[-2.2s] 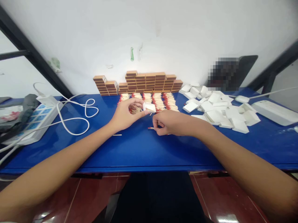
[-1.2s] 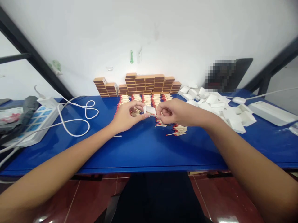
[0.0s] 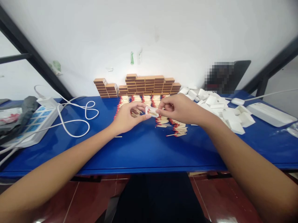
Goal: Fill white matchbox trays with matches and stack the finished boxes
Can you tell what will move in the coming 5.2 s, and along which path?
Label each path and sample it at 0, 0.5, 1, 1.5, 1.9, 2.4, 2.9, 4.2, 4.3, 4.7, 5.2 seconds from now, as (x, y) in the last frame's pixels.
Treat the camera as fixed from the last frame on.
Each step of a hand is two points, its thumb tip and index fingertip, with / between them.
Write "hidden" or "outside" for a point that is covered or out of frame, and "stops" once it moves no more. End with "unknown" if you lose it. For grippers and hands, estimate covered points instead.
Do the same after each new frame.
small bunch of red-tipped matches: (161, 126) (161, 127) (162, 127) (161, 127) (160, 130) (161, 116) (155, 115) hidden hidden hidden hidden
red-tipped matchstick: (171, 135) (171, 135) (171, 135) (171, 135) (171, 135) (171, 135) (171, 135) (171, 135) (171, 135) (171, 136) (163, 122)
right hand: (158, 112)/(162, 115) (164, 127)/(165, 128) (173, 128)/(172, 130) (161, 129)/(166, 129) (166, 133)/(166, 132) (164, 122)/(168, 121) (155, 117)/(159, 118) (154, 112)/(159, 114) (159, 115)/(164, 116) (173, 136)/(174, 138) (167, 126)/(165, 128)

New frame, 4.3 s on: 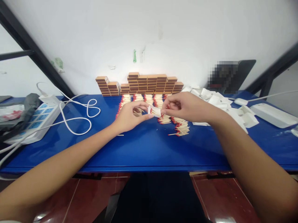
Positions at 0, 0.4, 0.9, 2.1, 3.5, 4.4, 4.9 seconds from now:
red-tipped matchstick: (173, 134) (173, 135) (165, 121) hidden hidden hidden hidden
right hand: (161, 114)/(166, 115) (175, 135)/(176, 138) (168, 125)/(167, 127) (168, 124)/(168, 126) (169, 125)/(168, 128) (169, 130)/(169, 130) (171, 131)/(170, 130)

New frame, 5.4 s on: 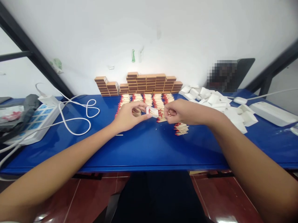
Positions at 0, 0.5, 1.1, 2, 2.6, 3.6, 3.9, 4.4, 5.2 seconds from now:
small bunch of red-tipped matches: (164, 115) (160, 112) (156, 111) hidden hidden hidden hidden hidden hidden
small bunch of red-tipped matches: hidden hidden hidden (163, 121) (164, 118) (163, 112) (157, 113) stops
right hand: (172, 121)/(172, 120) (164, 116)/(168, 115) (160, 111)/(163, 114) (168, 123)/(170, 123) (169, 121)/(170, 121) (166, 117)/(170, 116) (159, 115)/(162, 115) (159, 116)/(163, 116) (157, 117)/(160, 116)

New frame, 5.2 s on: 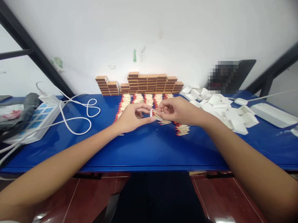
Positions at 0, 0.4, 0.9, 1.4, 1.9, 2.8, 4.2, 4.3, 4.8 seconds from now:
white matchbox tray: (156, 115) (156, 115) (150, 105) (151, 107) (152, 108) (157, 115) (156, 110) stops
small bunch of red-tipped matches: hidden hidden hidden (164, 125) (162, 126) (157, 112) hidden hidden hidden
left hand: (157, 121)/(153, 112) (157, 121)/(153, 112) (153, 111)/(145, 104) (153, 113)/(147, 105) (153, 114)/(147, 106) (157, 121)/(153, 111) (156, 115)/(150, 108) stops
right hand: (158, 117)/(161, 116) (157, 116)/(160, 117) (169, 119)/(172, 120) (170, 124)/(167, 127) (170, 129)/(170, 129) (160, 115)/(163, 115) (158, 108)/(160, 105) (157, 109)/(159, 105) (156, 108)/(158, 108)

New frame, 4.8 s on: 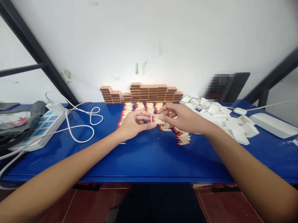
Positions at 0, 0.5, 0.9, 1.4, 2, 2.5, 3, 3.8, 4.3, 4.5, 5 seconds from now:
small bunch of red-tipped matches: hidden hidden hidden (165, 131) (165, 131) (165, 132) (164, 133) (165, 118) (160, 121) (159, 122) hidden
right hand: (158, 118)/(160, 117) (157, 122)/(159, 120) (159, 119)/(161, 120) (169, 133)/(170, 134) (171, 132)/(170, 134) (171, 133)/(170, 133) (171, 136)/(172, 136) (167, 120)/(172, 121) (163, 123)/(166, 124) (162, 126)/(164, 127) (161, 122)/(162, 124)

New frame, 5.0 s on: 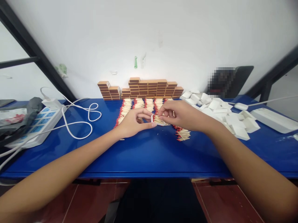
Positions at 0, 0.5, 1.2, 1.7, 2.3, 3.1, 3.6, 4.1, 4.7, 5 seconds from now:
white matchbox tray: (158, 120) (158, 120) (154, 113) (155, 114) (155, 114) (155, 114) (154, 114) (156, 116) stops
small bunch of red-tipped matches: hidden hidden (164, 124) (163, 127) (165, 128) (162, 128) (160, 114) (157, 115) (157, 117) hidden
left hand: (158, 126)/(153, 118) (158, 126)/(153, 118) (156, 119)/(148, 112) (156, 120)/(149, 113) (156, 120)/(149, 113) (156, 120)/(148, 113) (157, 120)/(150, 113) (157, 123)/(151, 114) stops
right hand: (160, 118)/(161, 119) (158, 121)/(156, 122) (168, 122)/(166, 122) (169, 129)/(169, 129) (170, 130)/(171, 131) (167, 128)/(168, 130) (162, 114)/(167, 117) (159, 116)/(163, 119) stops

